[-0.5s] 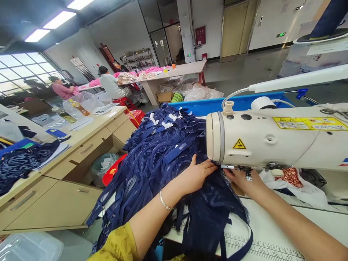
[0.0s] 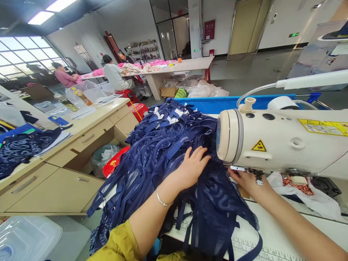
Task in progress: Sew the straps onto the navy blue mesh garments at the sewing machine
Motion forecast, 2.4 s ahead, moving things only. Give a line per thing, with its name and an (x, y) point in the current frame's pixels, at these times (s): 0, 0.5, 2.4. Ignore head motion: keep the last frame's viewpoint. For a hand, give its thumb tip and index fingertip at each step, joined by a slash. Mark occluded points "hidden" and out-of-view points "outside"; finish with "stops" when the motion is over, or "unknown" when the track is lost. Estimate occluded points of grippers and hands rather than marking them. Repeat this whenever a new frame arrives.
left hand: (194, 168)/(209, 157) (214, 175)/(220, 168) (207, 172)/(220, 168)

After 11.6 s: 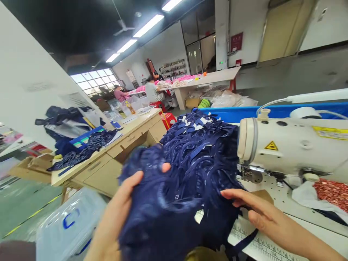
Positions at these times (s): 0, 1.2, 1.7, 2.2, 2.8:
navy blue mesh garment: (155, 214) (233, 199) (228, 202) (226, 201) (231, 203)
left hand: (158, 175)/(172, 170) (230, 137)/(234, 126) (229, 171)/(241, 168) (230, 170)/(245, 176) (233, 179)/(246, 173)
right hand: (244, 211)/(226, 194) (245, 194)/(243, 195) (239, 198)/(248, 204) (262, 174)/(255, 173) unknown

